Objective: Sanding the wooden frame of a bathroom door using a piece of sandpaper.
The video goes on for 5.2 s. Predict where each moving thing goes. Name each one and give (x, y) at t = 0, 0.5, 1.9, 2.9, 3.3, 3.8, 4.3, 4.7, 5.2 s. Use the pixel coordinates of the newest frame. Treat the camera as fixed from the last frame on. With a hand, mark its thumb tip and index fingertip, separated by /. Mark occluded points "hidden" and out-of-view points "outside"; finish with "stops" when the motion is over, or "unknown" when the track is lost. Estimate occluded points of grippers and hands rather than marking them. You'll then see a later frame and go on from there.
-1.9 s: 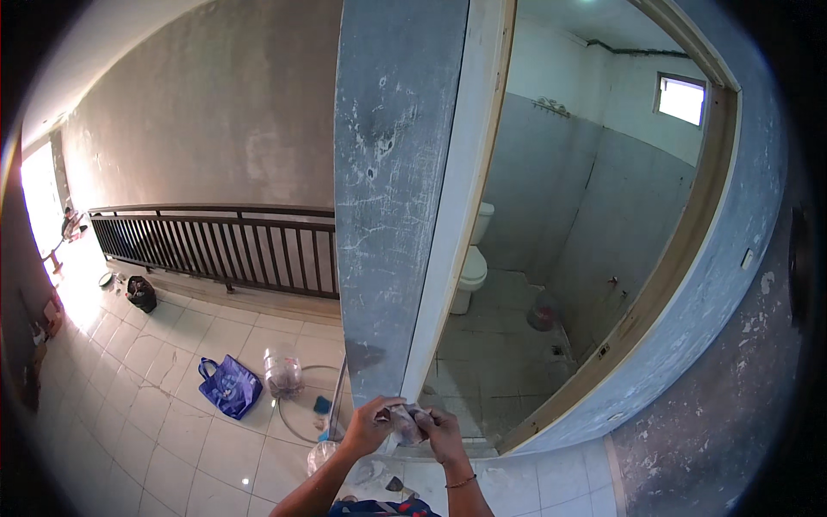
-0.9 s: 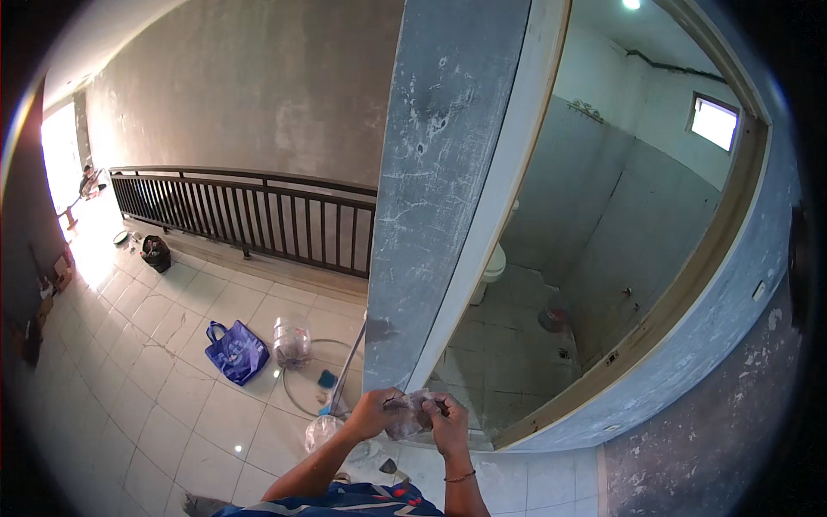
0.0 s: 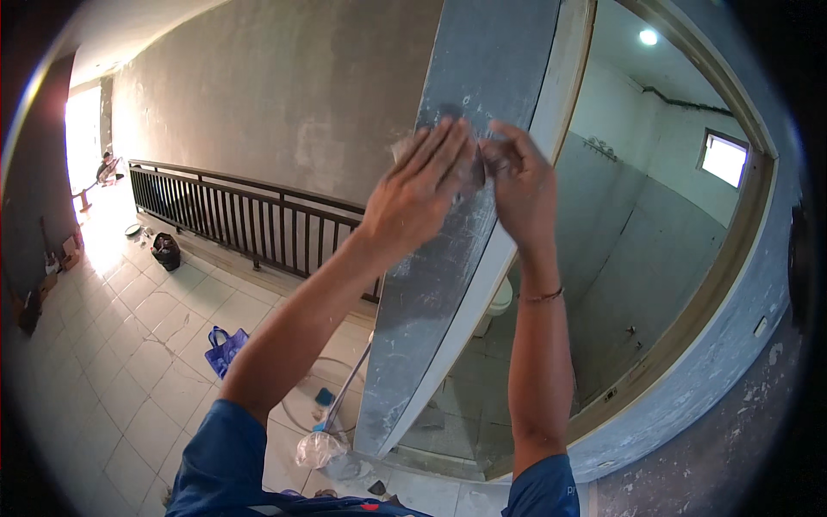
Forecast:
piece of sandpaper: (463, 165) (479, 88) (496, 104) (497, 132) (493, 116) (511, 82) (510, 81) hidden hidden
left hand: (434, 175)/(465, 136) (468, 96)/(479, 56) (500, 110)/(496, 60) (494, 138)/(494, 89) (497, 119)/(505, 82) (515, 105)/(523, 74) (515, 100)/(527, 68) (491, 81)/(491, 40) (478, 76)/(470, 41)
right hand: (492, 158)/(492, 131) (510, 108)/(534, 80) (538, 113)/(559, 96) (544, 112)/(566, 100) (540, 106)/(562, 97) (553, 114)/(568, 106) (545, 117)/(559, 107) (532, 112)/(558, 96) (492, 113)/(510, 80)

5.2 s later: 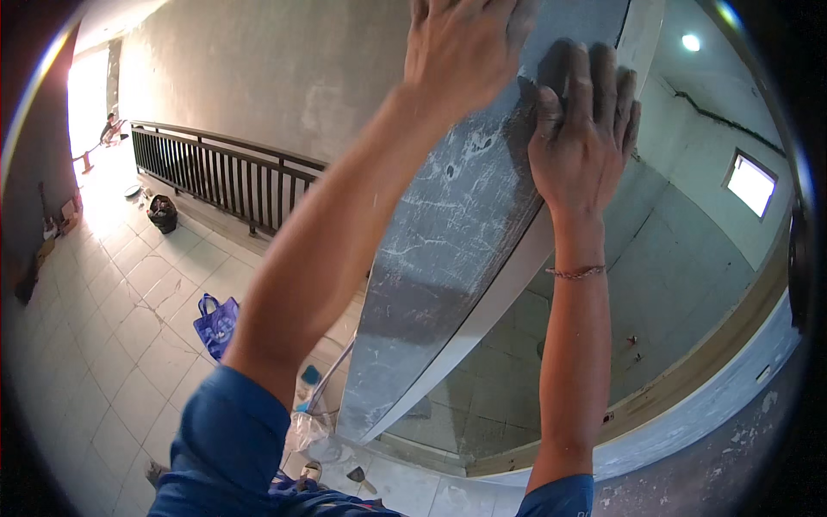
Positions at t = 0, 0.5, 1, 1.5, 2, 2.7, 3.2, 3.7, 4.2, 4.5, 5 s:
piece of sandpaper: hidden hidden (497, 58) (515, 34) (533, 13) (560, 8) (579, 97) (558, 110) (619, 71) (605, 84) (622, 85)
left hand: (530, 38)/outside (518, 71)/(511, 22) (519, 60)/(521, 25) (543, 23)/outside (563, 44)/(561, 7) (569, 38)/(588, 17) (589, 105)/(605, 80) (571, 123)/(592, 104) (632, 70)/(633, 40) (628, 96)/(627, 66) (635, 99)/(632, 73)
right hand: (546, 89)/(574, 50) (561, 96)/(594, 64) (586, 99)/(630, 75) (600, 103)/(636, 78) (609, 105)/(641, 86) (632, 118)/(644, 106) (645, 131)/(654, 123) (641, 125)/(643, 109) (646, 132)/(644, 115) (649, 139)/(641, 120) (644, 149)/(627, 135)

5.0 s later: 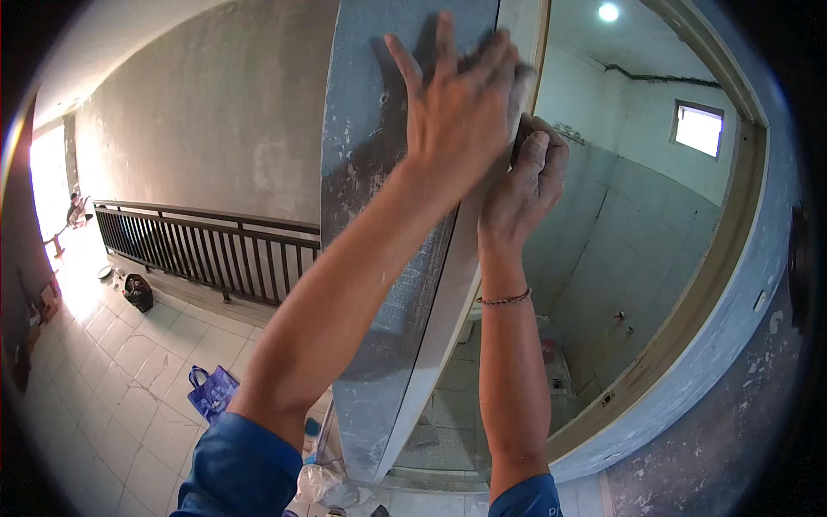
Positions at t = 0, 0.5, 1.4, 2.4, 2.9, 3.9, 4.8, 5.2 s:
piece of sandpaper: (509, 80) (503, 62) (486, 108) (503, 87) (482, 149) (431, 408) (545, 94) (536, 74)
left hand: (523, 90)/(518, 64) (521, 73)/(514, 44) (509, 114)/(503, 87) (510, 96)/(503, 62) (497, 160)/(496, 128) (421, 429)/(436, 404) (511, 274)/(532, 227) (514, 269)/(522, 218)
right hand: (544, 135)/(529, 127) (555, 148)/(535, 134) (547, 148)/(533, 136) (542, 149)/(528, 140) (554, 158)/(534, 143) (430, 447)/(440, 385) (527, 97)/(558, 95) (514, 82)/(549, 81)

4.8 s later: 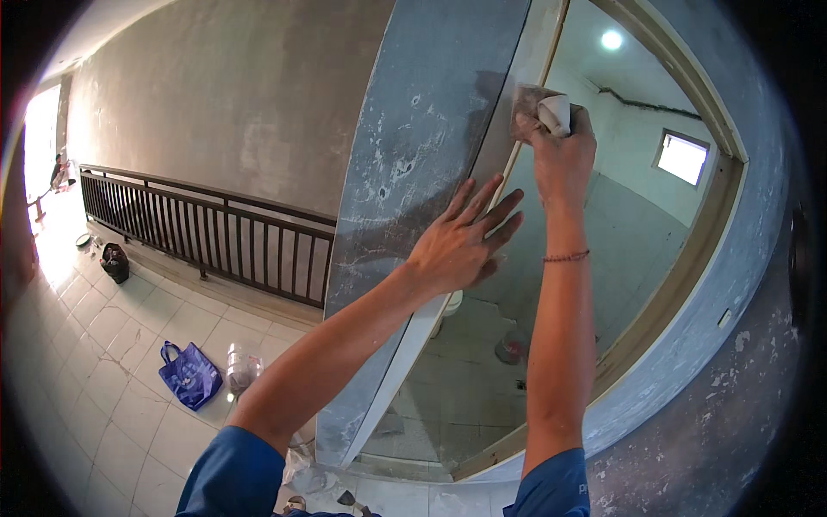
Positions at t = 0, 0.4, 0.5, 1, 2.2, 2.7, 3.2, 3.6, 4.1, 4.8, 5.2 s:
piece of sandpaper: (539, 112) (534, 95) (534, 93) (507, 103) (553, 80) (539, 106) (542, 108) (546, 99) (516, 147) (515, 146) (505, 170)
left hand: (492, 258)/(513, 219) (494, 255)/(505, 212) (492, 254)/(504, 213) (488, 244)/(488, 234) (488, 238)/(491, 169) (487, 238)/(491, 174) (484, 218)/(482, 192) (490, 234)/(486, 180) (481, 224)/(479, 184) (484, 234)/(470, 168) (481, 237)/(464, 165)
right hand: (524, 113)/(549, 115) (514, 99)/(544, 102) (513, 96)/(543, 100) (503, 118)/(533, 111) (523, 92)/(548, 97) (513, 107)/(540, 112) (514, 124)/(542, 117) (513, 108)/(543, 107) (508, 143)/(526, 134) (493, 148)/(518, 143) (492, 175)/(515, 164)

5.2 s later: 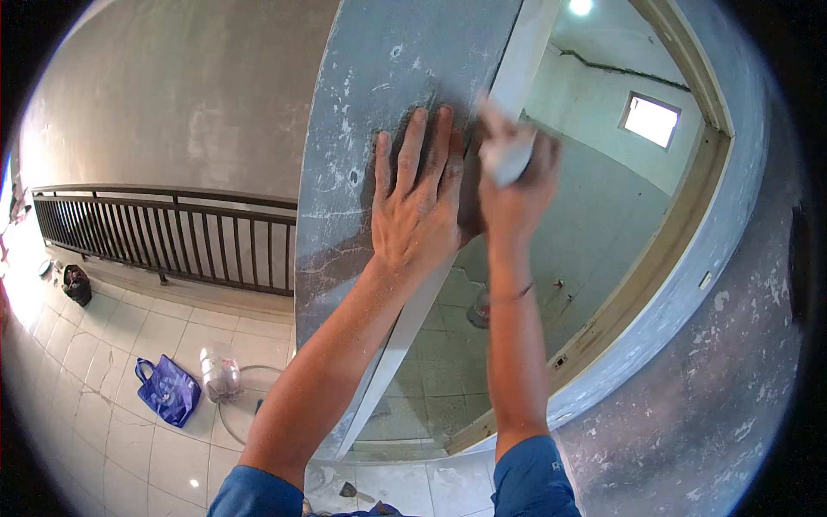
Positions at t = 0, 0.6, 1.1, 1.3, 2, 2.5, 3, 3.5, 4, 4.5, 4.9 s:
piece of sandpaper: (504, 142) (499, 168) (500, 159) (491, 207) (539, 148) (537, 163) (529, 170) (544, 141) (528, 174) (548, 125) (543, 127)
left hand: (474, 220)/(455, 136) (463, 232)/(424, 152) (464, 243)/(414, 160) (457, 241)/(429, 156) (465, 254)/(459, 165) (466, 251)/(444, 159) (467, 253)/(441, 164) (464, 257)/(442, 163) (462, 252)/(462, 173) (460, 252)/(464, 172) (459, 258)/(464, 173)
right hand: (488, 147)/(516, 135) (479, 164)/(513, 163) (468, 165)/(508, 158) (461, 204)/(493, 190) (504, 149)/(519, 143) (494, 161)/(505, 158) (502, 157)/(509, 156) (504, 143)/(512, 141) (504, 156)/(503, 160) (511, 130)/(510, 133) (505, 132)/(506, 139)

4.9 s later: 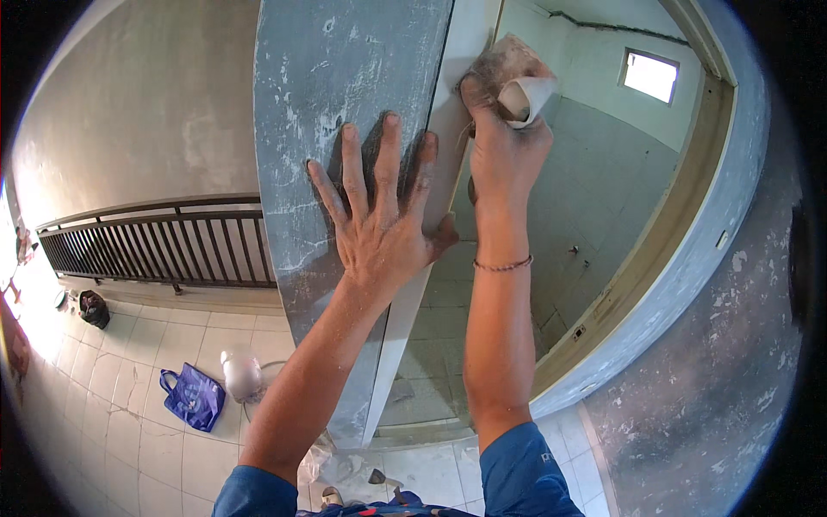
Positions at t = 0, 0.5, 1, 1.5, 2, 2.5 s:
piece of sandpaper: (514, 80) (497, 129) (489, 132) (481, 93) (460, 128) (463, 175)
left hand: (445, 234)/(431, 142) (442, 231)/(430, 140) (440, 227)/(408, 137) (444, 226)/(400, 147) (442, 224)/(399, 150) (441, 220)/(399, 140)
right hand: (470, 91)/(476, 99) (464, 114)/(470, 115) (462, 128)/(467, 131) (445, 123)/(468, 115) (433, 146)/(459, 148) (446, 189)/(468, 179)

